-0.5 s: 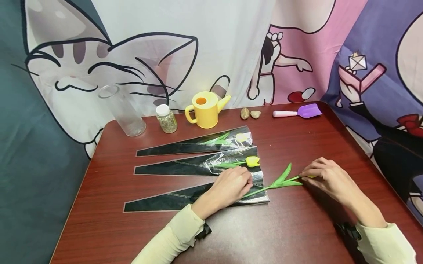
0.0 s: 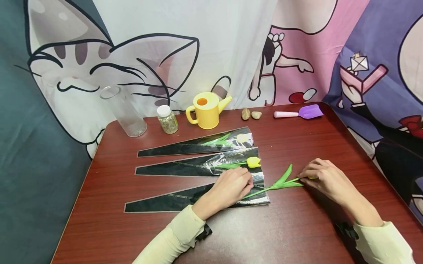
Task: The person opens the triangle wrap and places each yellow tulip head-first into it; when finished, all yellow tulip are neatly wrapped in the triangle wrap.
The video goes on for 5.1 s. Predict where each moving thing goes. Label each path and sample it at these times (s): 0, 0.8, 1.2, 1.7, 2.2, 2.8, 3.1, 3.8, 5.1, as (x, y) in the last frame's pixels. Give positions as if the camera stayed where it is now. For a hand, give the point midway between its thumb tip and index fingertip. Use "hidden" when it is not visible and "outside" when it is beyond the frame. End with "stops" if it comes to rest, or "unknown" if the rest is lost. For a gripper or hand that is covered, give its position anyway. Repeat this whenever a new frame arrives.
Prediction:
yellow tulip with green leaves: (282, 183) (269, 189) (260, 192) (256, 193) (255, 192) (254, 194) (255, 194) (255, 195) (249, 194)
right hand: (301, 181) (287, 191) (277, 195) (270, 196) (270, 194) (269, 193) (284, 186) (291, 197) (270, 195)

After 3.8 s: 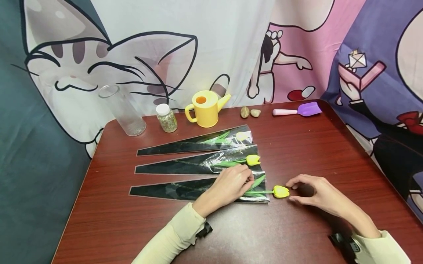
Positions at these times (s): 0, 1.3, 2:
right hand: (290, 194) (270, 193) (267, 193)

